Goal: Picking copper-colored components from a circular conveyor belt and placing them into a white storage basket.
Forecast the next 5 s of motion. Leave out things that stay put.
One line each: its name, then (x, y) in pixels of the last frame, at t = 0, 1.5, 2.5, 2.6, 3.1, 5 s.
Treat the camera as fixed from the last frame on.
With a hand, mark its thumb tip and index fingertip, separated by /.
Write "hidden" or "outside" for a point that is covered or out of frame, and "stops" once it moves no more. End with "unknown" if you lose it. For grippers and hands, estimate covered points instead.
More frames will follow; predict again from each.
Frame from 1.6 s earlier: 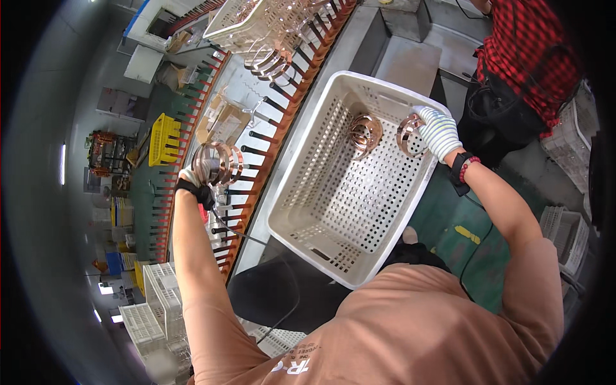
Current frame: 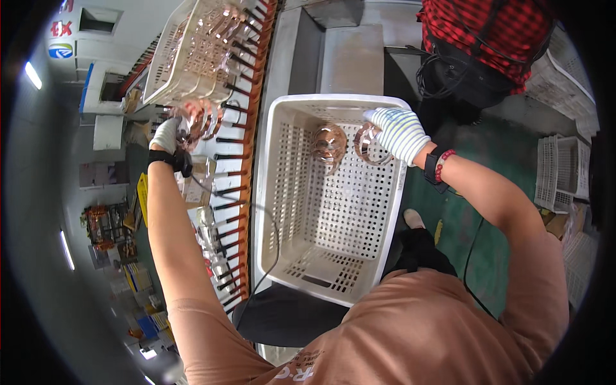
white perforated plastic basket: (333, 197) (321, 203) (322, 208) (326, 202) (328, 200) (332, 190)
bunch of copper rings: (197, 120) (180, 127) (302, 180) (307, 177) (316, 151) (321, 154)
small bunch of copper rings: (374, 143) (364, 145) (358, 144) (365, 142) (365, 142) (376, 133)
left hand: (167, 123)/(173, 126) (168, 138)/(168, 134) (301, 179)/(300, 179) (302, 176)/(305, 179) (330, 166)/(332, 163) (188, 127)/(195, 118)
right hand: (369, 127)/(364, 118) (362, 130)/(359, 119) (364, 126)/(359, 113) (366, 127)/(360, 114) (380, 123)/(373, 112) (376, 118)/(374, 108)

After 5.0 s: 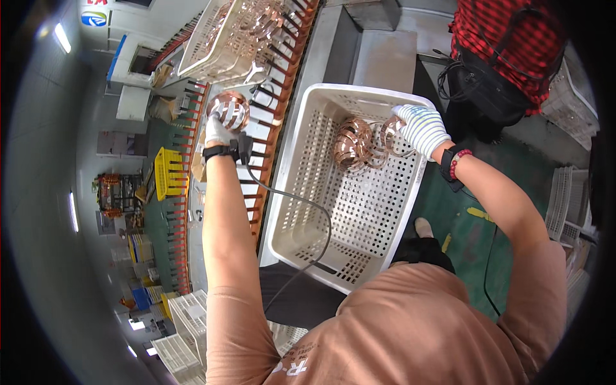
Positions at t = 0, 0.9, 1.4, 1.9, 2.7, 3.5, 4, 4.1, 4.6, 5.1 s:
white perforated plastic basket: (350, 187) (343, 188) (346, 187) (345, 191) (338, 210) (333, 229) (323, 248) (329, 251) (328, 268) (323, 281)
bunch of copper rings: (228, 112) (229, 82) (228, 106) (257, 98) (290, 196) (243, 154) (245, 70) (261, 72) (241, 163) (270, 69)
left hand: (220, 112)/(227, 104) (234, 87)/(236, 82) (218, 96)/(221, 95) (239, 107)/(244, 96) (280, 194)/(271, 181) (308, 257)/(303, 250) (310, 282)/(305, 276) (311, 284)/(307, 278) (306, 299)/(301, 294) (307, 308)/(302, 303)
right hand: (400, 121)/(399, 111) (390, 123)/(390, 115) (396, 120)/(395, 114) (388, 122)/(387, 113) (279, 192)/(265, 167) (241, 146)/(244, 137) (245, 61)/(249, 51) (255, 73)/(263, 59) (225, 166)/(222, 155) (285, 87)/(289, 65)

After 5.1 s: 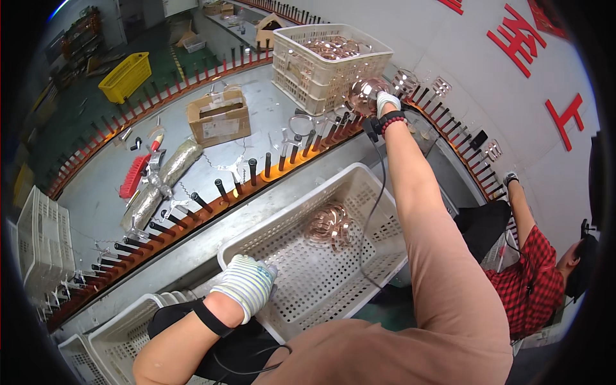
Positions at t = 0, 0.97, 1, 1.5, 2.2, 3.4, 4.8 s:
white perforated plastic basket: (318, 252) (313, 308) (312, 304) (360, 281) (401, 250) (447, 232) (478, 204)
bunch of copper rings: (367, 97) (350, 103) (350, 108) (325, 266) (395, 236) stops
bunch of copper rings: hidden hidden hidden hidden hidden (407, 137) (470, 154)
left hand: (274, 286)/(265, 277) (254, 319)/(250, 307) (252, 314)/(247, 300) (295, 296)/(291, 283) (367, 265)/(363, 253) (436, 229)/(426, 223) (471, 196)/(465, 192)
right hand: (374, 109)/(380, 104) (358, 113)/(360, 94) (360, 107)/(359, 84) (327, 271)/(327, 265) (375, 232)/(369, 225) (425, 122)/(408, 129) (483, 147)/(481, 143)

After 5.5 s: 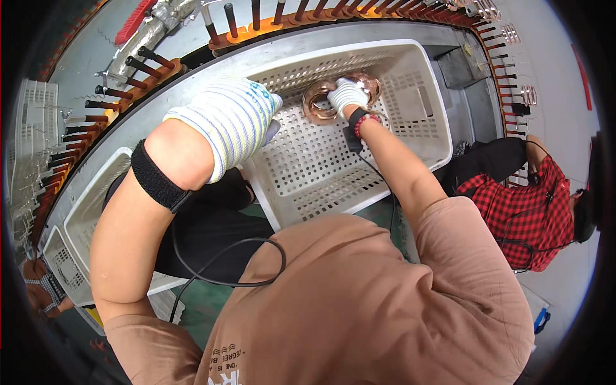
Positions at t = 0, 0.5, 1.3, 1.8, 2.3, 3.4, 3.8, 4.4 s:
white perforated plastic basket: (339, 133) (332, 120) (358, 102) (355, 114) (356, 109) (368, 111) (367, 106) (362, 102)
bunch of copper rings: hidden hidden outside outside outside (427, 3) (427, 7) outside
left hand: (271, 121)/(267, 105) (278, 101)/(277, 88) (299, 82)/(298, 72) outside outside outside outside outside
right hand: (331, 93)/(339, 89) (308, 143)/(303, 139) (438, 88)/(445, 81) (431, 119)/(433, 123) (427, 114)/(429, 118) (432, 120)/(435, 124) (430, 110)/(433, 114) (429, 104)/(432, 108)

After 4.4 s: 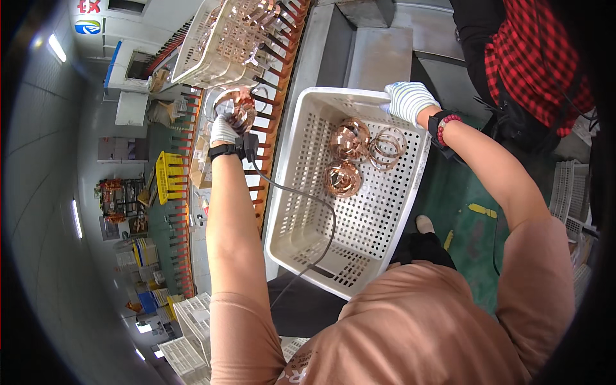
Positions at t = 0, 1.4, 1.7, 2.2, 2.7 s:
white perforated plastic basket: (346, 191) (363, 183) (366, 168) stops
bunch of copper rings: (234, 109) (400, 135) stops
bunch of copper rings: hidden (267, 88) (267, 88) (258, 122) (265, 112)
left hand: (226, 112)/(232, 109) (386, 154)/(385, 155) (359, 137)/(359, 134) (247, 125)/(261, 128) (244, 108)/(245, 103)
right hand: (384, 106)/(392, 97) (397, 101)/(406, 92) (403, 94)/(411, 85) stops

